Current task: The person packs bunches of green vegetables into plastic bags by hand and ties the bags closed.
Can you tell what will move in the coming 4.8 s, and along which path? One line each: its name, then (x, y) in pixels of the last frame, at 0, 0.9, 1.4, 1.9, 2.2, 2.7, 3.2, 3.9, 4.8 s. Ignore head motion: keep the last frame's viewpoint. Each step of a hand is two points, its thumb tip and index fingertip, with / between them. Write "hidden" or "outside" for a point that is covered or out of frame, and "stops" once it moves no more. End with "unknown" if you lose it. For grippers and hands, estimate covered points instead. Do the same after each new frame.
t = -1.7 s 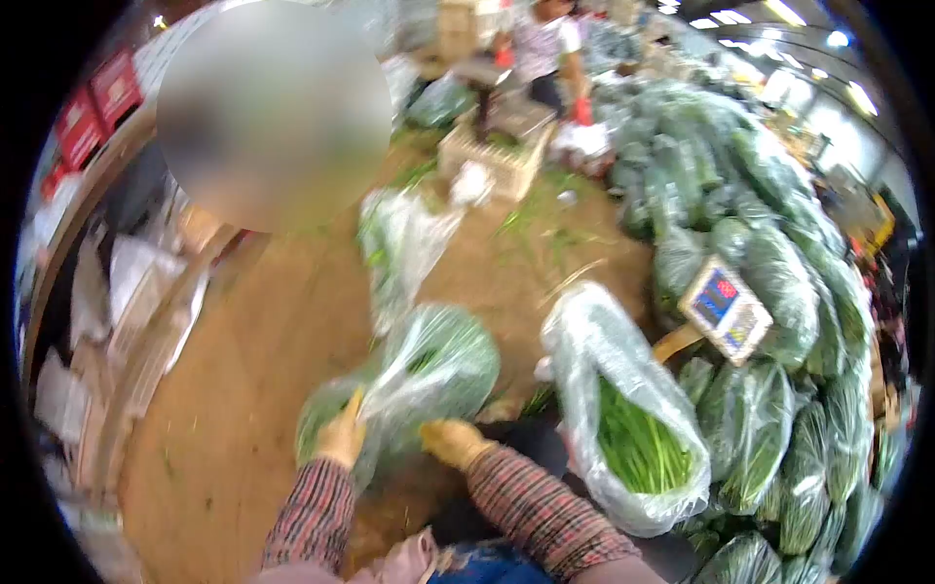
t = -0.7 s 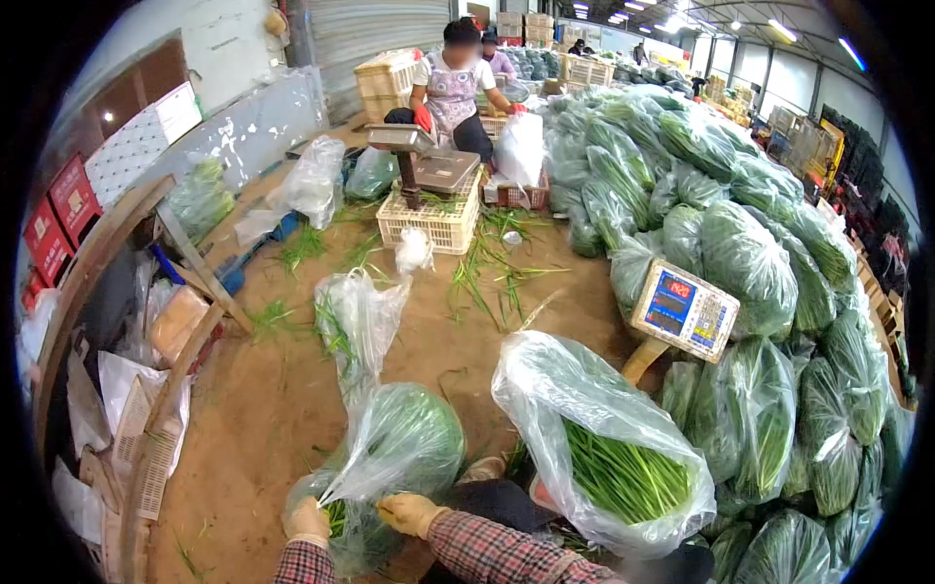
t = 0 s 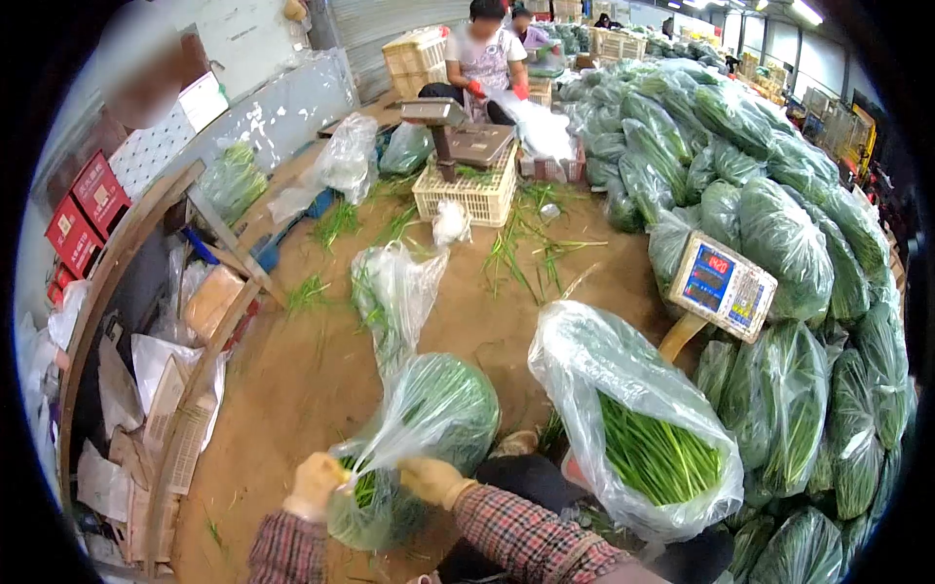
clear plastic bag of green chives: (412, 445) (401, 455) (411, 453) (397, 472) (402, 455) (407, 466) (411, 464) (424, 453) (439, 453)
left hand: (342, 470)/(336, 468) (392, 479)/(388, 460) (383, 480)/(376, 480) (316, 445)/(305, 422) (377, 463)/(356, 440) (396, 484)/(371, 463) (397, 471)/(372, 447) (422, 453)/(407, 466) (419, 449)/(401, 469)
right hand: (403, 475)/(403, 464) (413, 430)/(421, 427) (433, 416)/(433, 414) (537, 360)/(516, 347) (527, 372)/(518, 370) (410, 452)/(417, 448) (403, 472)/(422, 459) (412, 428)/(418, 431) (419, 428)/(423, 434)

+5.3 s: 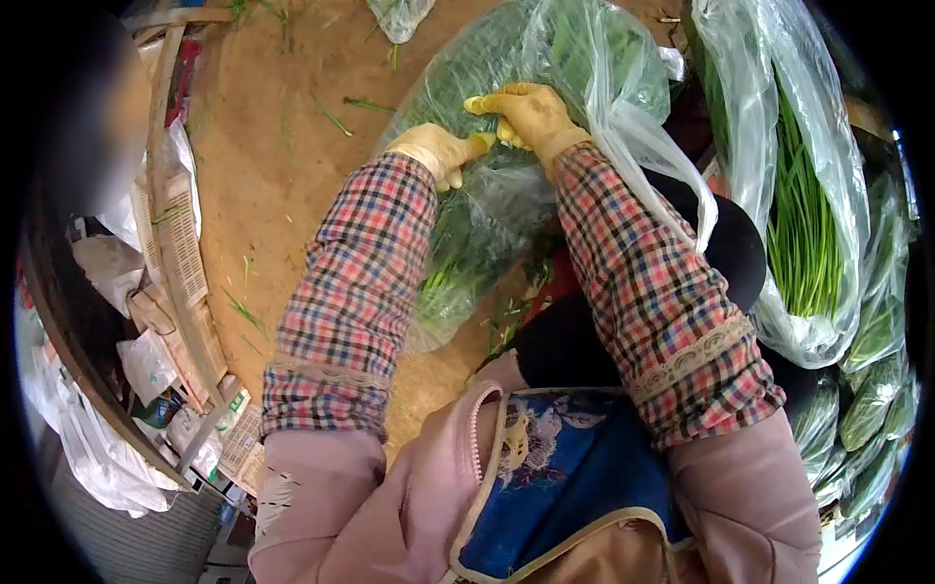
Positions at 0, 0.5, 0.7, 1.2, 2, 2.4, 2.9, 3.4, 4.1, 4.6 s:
clear plastic bag of green chives: (508, 146) (503, 142) (507, 141) (518, 146) (510, 169) (504, 159) (519, 147) (541, 138) (535, 138) (495, 155)
left hand: (487, 138)/(451, 175) (411, 174)/(429, 197) (443, 122)/(440, 159) (454, 154)/(463, 170) (465, 168)/(480, 189) (461, 147)/(457, 148) (443, 142)/(454, 164) (453, 114)/(439, 147) (425, 116)/(433, 137) (397, 115)/(403, 155)
right hand: (473, 97)/(480, 105) (462, 117)/(484, 109) (468, 109)/(484, 107) (481, 126)/(504, 123) (487, 163)/(468, 132) (480, 171)/(469, 97) (483, 180)/(475, 101) (480, 171)/(471, 99) (479, 161)/(459, 89) (470, 158)/(445, 80)

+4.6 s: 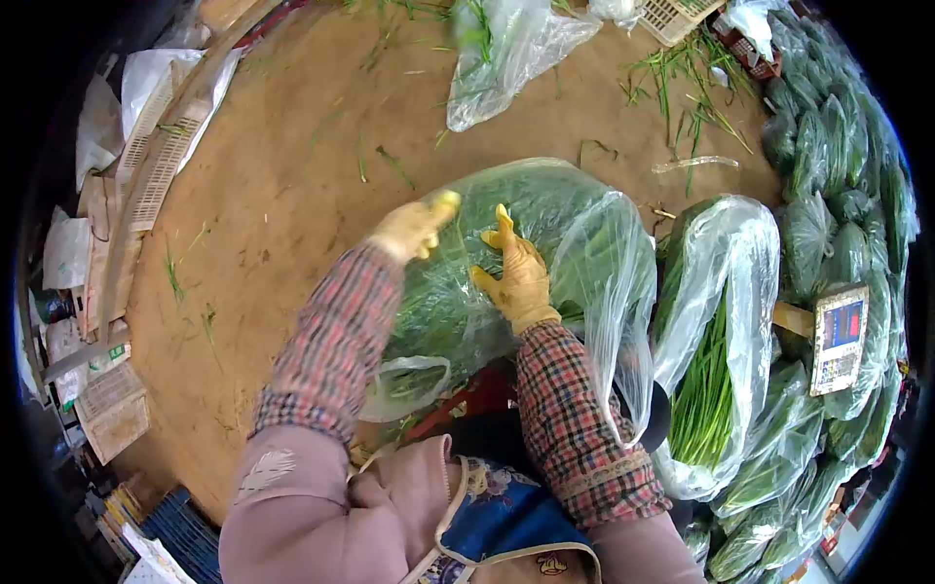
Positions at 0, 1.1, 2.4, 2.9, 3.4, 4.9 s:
clear plastic bag of green chives: (504, 277) (506, 281) (514, 287) (522, 266) (531, 275) (485, 308)
left hand: (448, 204)/(428, 236) (468, 236)/(462, 256) (484, 224)/(454, 237) (443, 217)/(439, 256) (457, 228)/(444, 248) (451, 363)/(450, 359)
right hand: (480, 268)/(504, 205) (496, 242)/(518, 239) (500, 242)/(523, 245) (502, 238)/(521, 241) (506, 256)/(520, 245) (521, 481)/(520, 469)

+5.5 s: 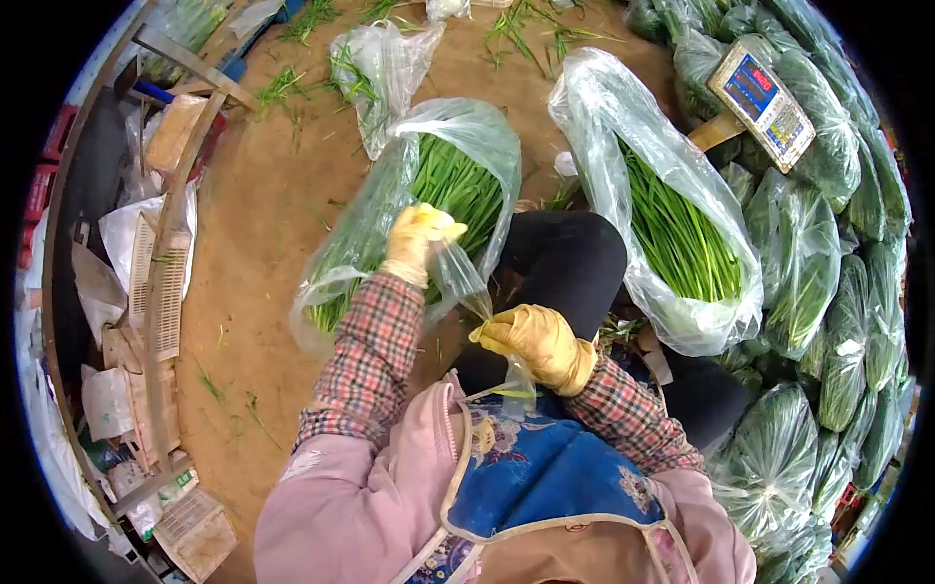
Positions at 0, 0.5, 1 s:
strip of clear tape: (479, 304) (501, 308) (759, 211)
left hand: (443, 211)/(449, 217) (303, 186)/(314, 193) (330, 191)/(335, 194)
right hand: (487, 342)/(481, 331) (523, 339)/(509, 329) (865, 330)/(869, 292)

